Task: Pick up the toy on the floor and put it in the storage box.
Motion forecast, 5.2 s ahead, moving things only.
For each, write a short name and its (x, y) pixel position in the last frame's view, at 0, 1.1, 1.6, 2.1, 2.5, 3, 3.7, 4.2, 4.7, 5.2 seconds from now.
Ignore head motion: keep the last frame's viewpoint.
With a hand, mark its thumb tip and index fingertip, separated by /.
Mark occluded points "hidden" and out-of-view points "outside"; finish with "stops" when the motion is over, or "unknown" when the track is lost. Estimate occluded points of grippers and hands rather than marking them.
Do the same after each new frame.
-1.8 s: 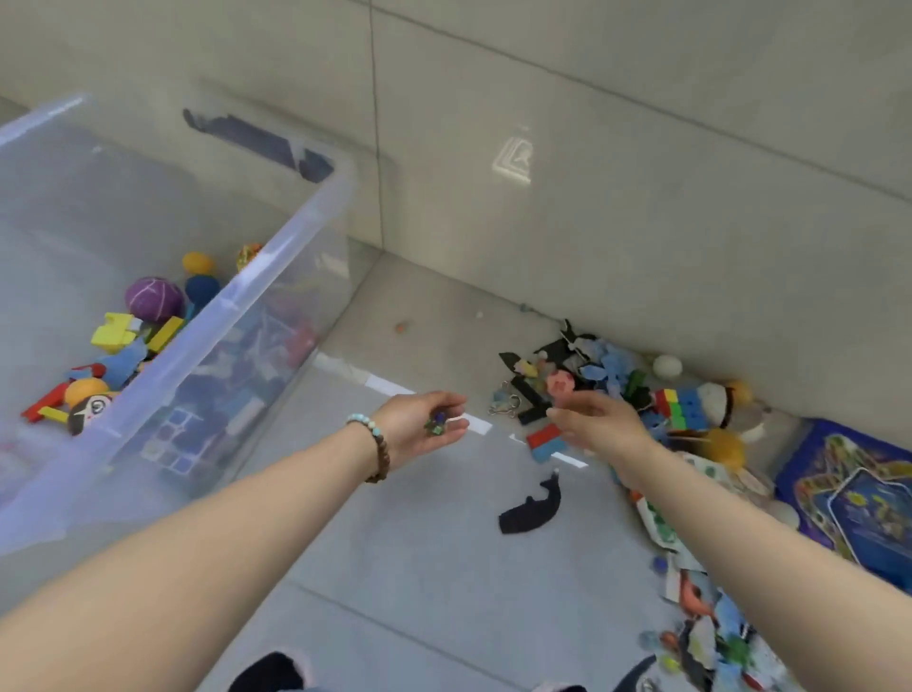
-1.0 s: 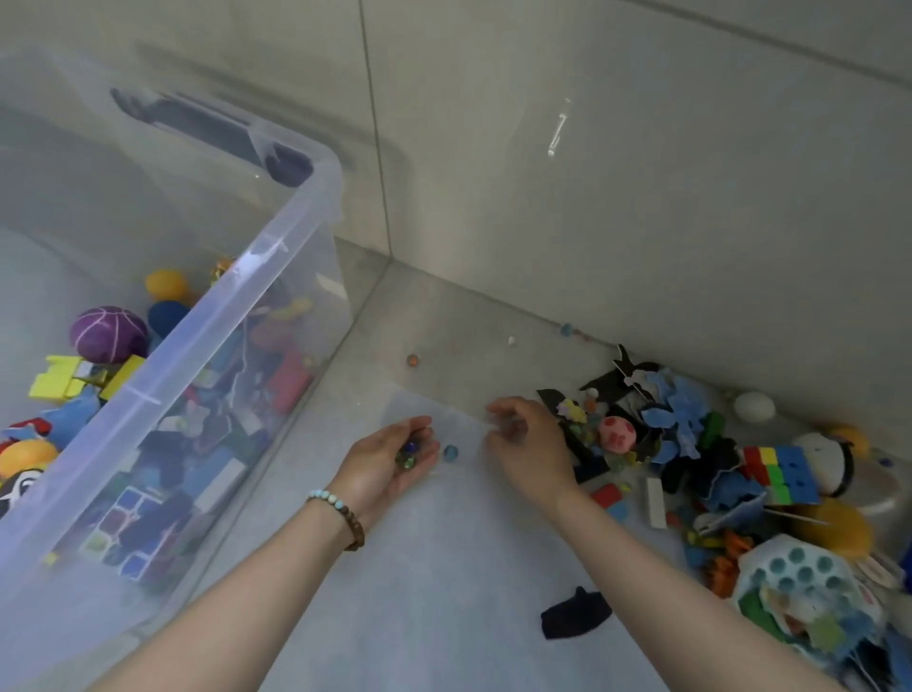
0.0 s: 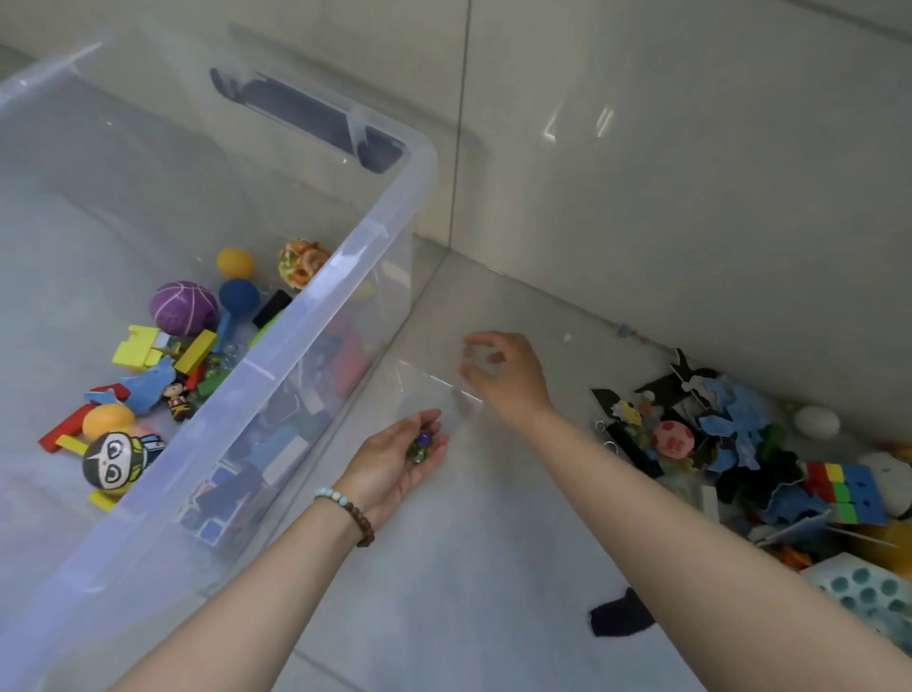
handful of glass marbles: (420, 447) (516, 392) (529, 403) (550, 431) (542, 437) (400, 363) hidden hidden hidden hidden
blue glass marble: (624, 331) hidden (602, 352) hidden hidden hidden hidden hidden hidden hidden
small pink ball: (673, 439) (673, 439) (673, 439) (673, 439) (673, 439) (673, 439) (673, 439) (673, 439) (650, 467) (537, 594)
left hand: (417, 419)/(441, 416) (516, 364)/(541, 364) (529, 372)/(557, 375) (550, 398)/(580, 406) (542, 404)/(572, 409) (422, 316)/(456, 302) (131, 255)/(183, 222) (607, 470)/(599, 451) (625, 475)/(638, 496) (567, 575)/(567, 577)
right hand: (464, 362)/(464, 343) (581, 341)/(585, 330) (595, 354)/(596, 345) (644, 393)/(643, 382) (633, 409)/(626, 403) (492, 302)/(470, 308) (454, 307)/(436, 278) (712, 490)/(716, 462) (649, 470)/(653, 438) (629, 631)/(652, 544)

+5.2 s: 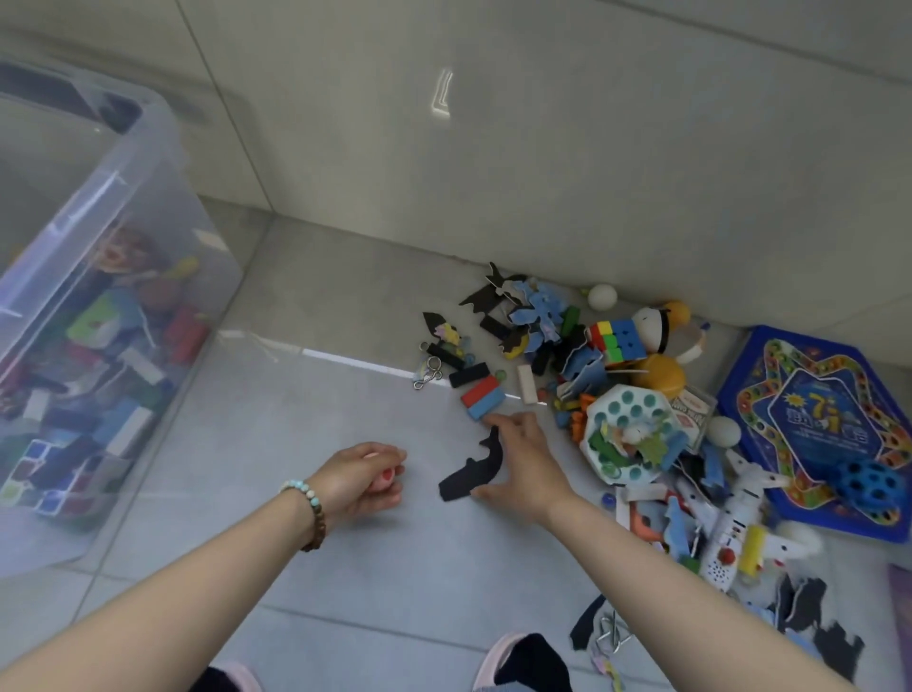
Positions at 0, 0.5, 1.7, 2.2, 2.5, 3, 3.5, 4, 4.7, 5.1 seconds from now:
small pink ball: (383, 478) (368, 503) (49, 247) stops
black whale-shaped puzzle piece: (473, 472) (480, 482) outside hidden hidden hidden hidden hidden hidden hidden
handful of colorful marbles: (618, 578) (618, 578) (618, 578) (618, 578) (618, 578) (599, 558) (573, 529) (504, 536) (497, 515) (478, 487)
left hand: (407, 457)/(408, 458) (379, 491)/(380, 496) (292, 367)/(303, 339) (578, 563)/(560, 552) (572, 536)/(562, 541) (542, 521)/(545, 530) (520, 500)/(536, 519) (519, 510)/(535, 522) (506, 483)/(534, 495) (484, 455)/(512, 466)
right hand: (467, 487)/(483, 419) (482, 512)/(495, 487) (564, 489)/(557, 449) (660, 635)/(670, 611) (614, 586)/(631, 562) (594, 558)/(597, 541) (567, 536)/(577, 522) (552, 537)/(553, 512) (609, 498)/(617, 484) (578, 489)/(592, 487)

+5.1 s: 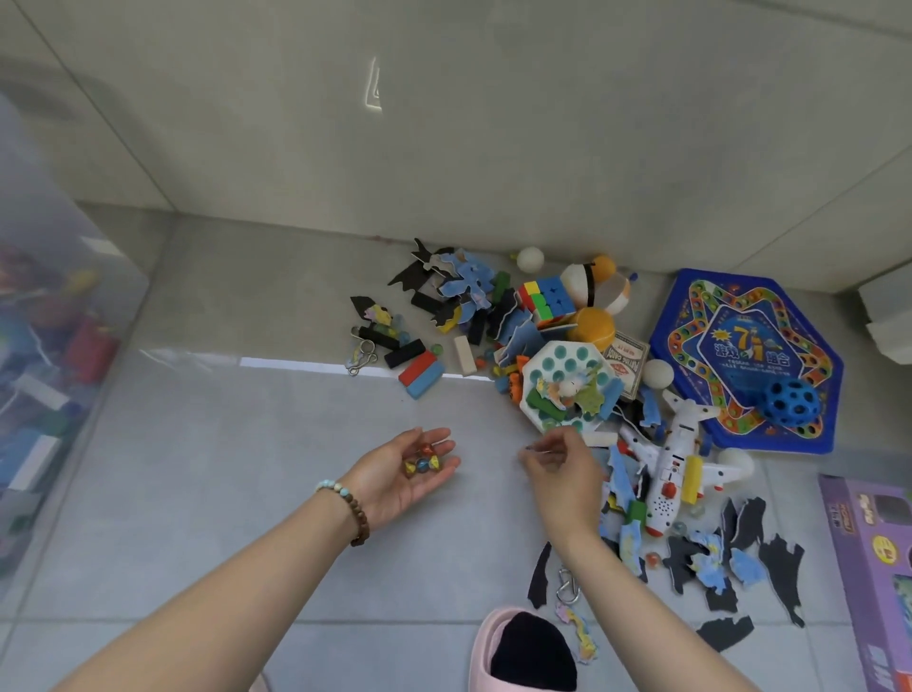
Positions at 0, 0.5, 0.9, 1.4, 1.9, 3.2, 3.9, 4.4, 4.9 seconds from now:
handful of colorful marbles: (422, 464) (349, 386) (350, 376) (312, 385) (316, 368) (294, 369) outside hidden hidden
black wooden block: (378, 338) (378, 338) (378, 338) (376, 339) (313, 375) (292, 360) outside hidden hidden
left hand: (424, 431)/(453, 438) (348, 357)/(370, 356) (343, 347)/(375, 347) (303, 353)/(325, 351) (300, 344)/(334, 340) (283, 326)/(318, 323) outside outside (242, 263)/(250, 258)
right hand: (522, 450)/(534, 446) (430, 337)/(436, 328) (405, 326)/(410, 319) (381, 340)/(388, 336) (366, 325)/(375, 318) (385, 288)/(380, 286) outside outside (384, 349)/(405, 319)

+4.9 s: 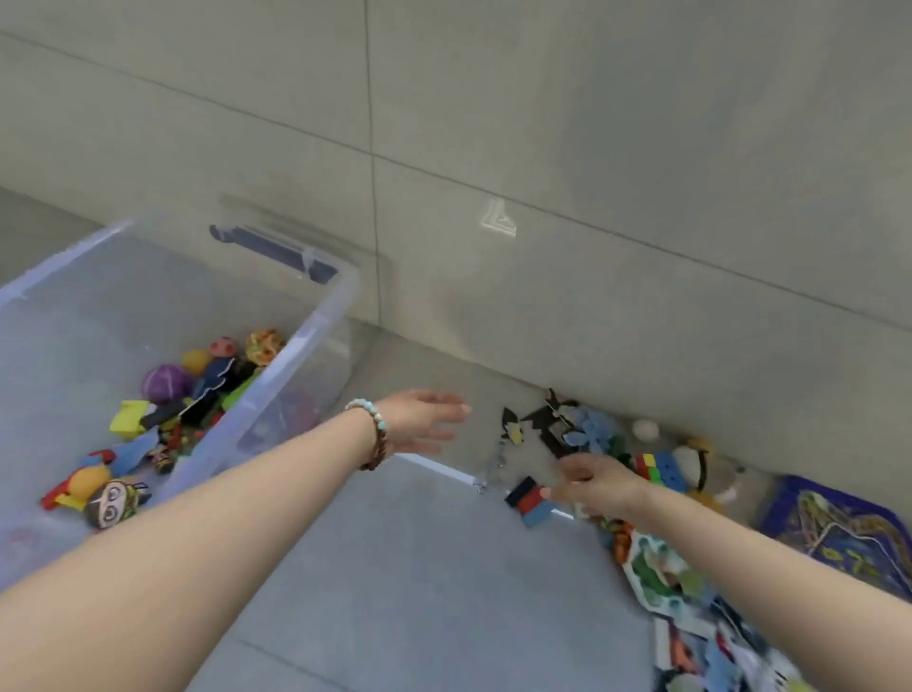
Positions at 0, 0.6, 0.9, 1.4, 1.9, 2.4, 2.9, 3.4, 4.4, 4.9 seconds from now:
black, red and blue wooden blocks: (529, 501) (531, 501) (531, 499) (489, 517) (477, 517) (465, 512) (426, 500) (442, 494) (428, 483) (439, 485)
white wooden block: (581, 500) (581, 500) (581, 500) (578, 500) (575, 499) (460, 503) (426, 494) (443, 490) (430, 478) (435, 488)
small pale patterned puzzle piece: hidden (492, 473) (492, 473) (492, 473) (492, 473) (493, 475) (493, 477) (445, 492) (433, 480) (439, 482)
small yellow and pink puzzle piece: (513, 432) (513, 432) (513, 432) (513, 432) (513, 432) (513, 432) (513, 432) (513, 432) (498, 439) (443, 469)
left hand: (469, 408)/(465, 400) (466, 478)/(473, 478) (462, 481)/(470, 481) (490, 479)/(519, 488) (472, 482)/(502, 488) (461, 471)/(488, 481) (423, 458)/(446, 467) (440, 456)/(464, 463) (430, 448)/(450, 452) (442, 448)/(461, 452)
right hand: (538, 490)/(548, 464) (507, 505)/(533, 472) (512, 498)/(534, 468) (551, 497)/(563, 474) (568, 494)/(586, 489) (495, 476)/(500, 484) (476, 475)/(486, 459) (482, 448)/(485, 443) (492, 436)/(499, 434) (489, 435)/(500, 431)

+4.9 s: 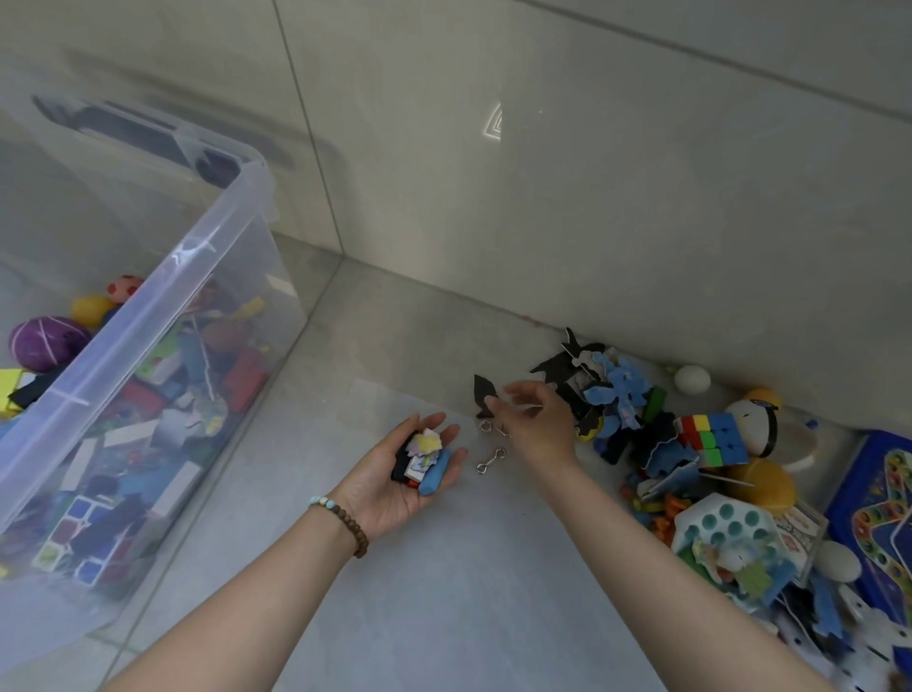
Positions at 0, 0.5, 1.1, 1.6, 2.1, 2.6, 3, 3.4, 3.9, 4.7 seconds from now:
black, red and blue wooden blocks: (420, 467) (408, 469) (394, 475) (390, 480) (413, 487) (401, 493) (394, 493) (385, 471) outside hidden
white wooden block: (416, 468) (408, 469) (394, 475) (390, 481) hidden hidden hidden hidden hidden hidden
small black fin-shaped puzzle piece: (484, 392) (468, 399) (413, 450) (408, 457) (433, 462) (424, 468) (416, 469) (408, 453) outside hidden
twisted metal puzzle ring: (490, 427) (490, 427) (490, 427) (485, 448) (415, 482) (405, 484) (399, 485) (395, 460) hidden hidden
twisted metal puzzle ring: (490, 459) (490, 459) (490, 459) (490, 459) (490, 459) (483, 476) (487, 476) (490, 437) outside hidden
left hand: (423, 416)/(448, 421) (410, 419)/(437, 426) (392, 421)/(424, 427) (389, 426)/(421, 432) (414, 433)/(446, 444) (403, 434)/(437, 448) (398, 436)/(430, 446) (394, 401)/(428, 428) outside (269, 198)/(324, 225)
right hand: (487, 395)/(502, 388) (475, 397)/(486, 396) (476, 471)/(485, 436) (486, 461)/(491, 456) (505, 453)/(505, 445) (492, 481)/(499, 480) (486, 487)/(494, 485) (485, 455)/(491, 462) outside (609, 326)/(596, 306)

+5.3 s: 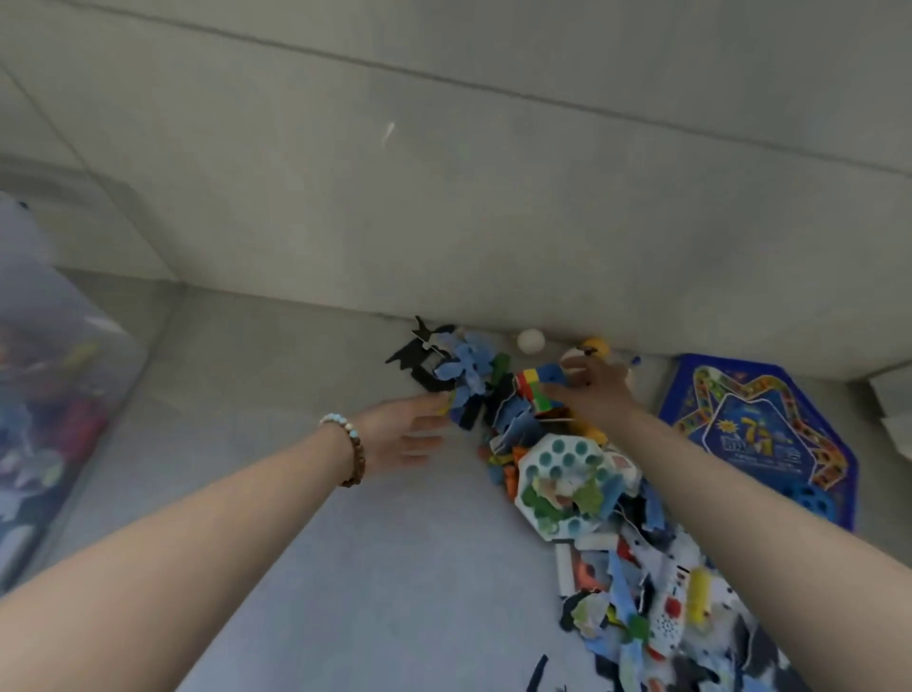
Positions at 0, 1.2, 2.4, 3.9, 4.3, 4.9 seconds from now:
multicolored puzzle cube: (540, 387) (517, 380) (547, 377) outside outside hidden
left hand: (449, 399)/(453, 408) (460, 390)/(485, 401) (453, 398)/(476, 406) outside (215, 326)/(240, 314) (513, 484)/(493, 486)
right hand: (534, 384)/(553, 369) (483, 387)/(517, 358) (514, 360)/(531, 356) outside (422, 377)/(450, 353) (550, 468)/(552, 418)

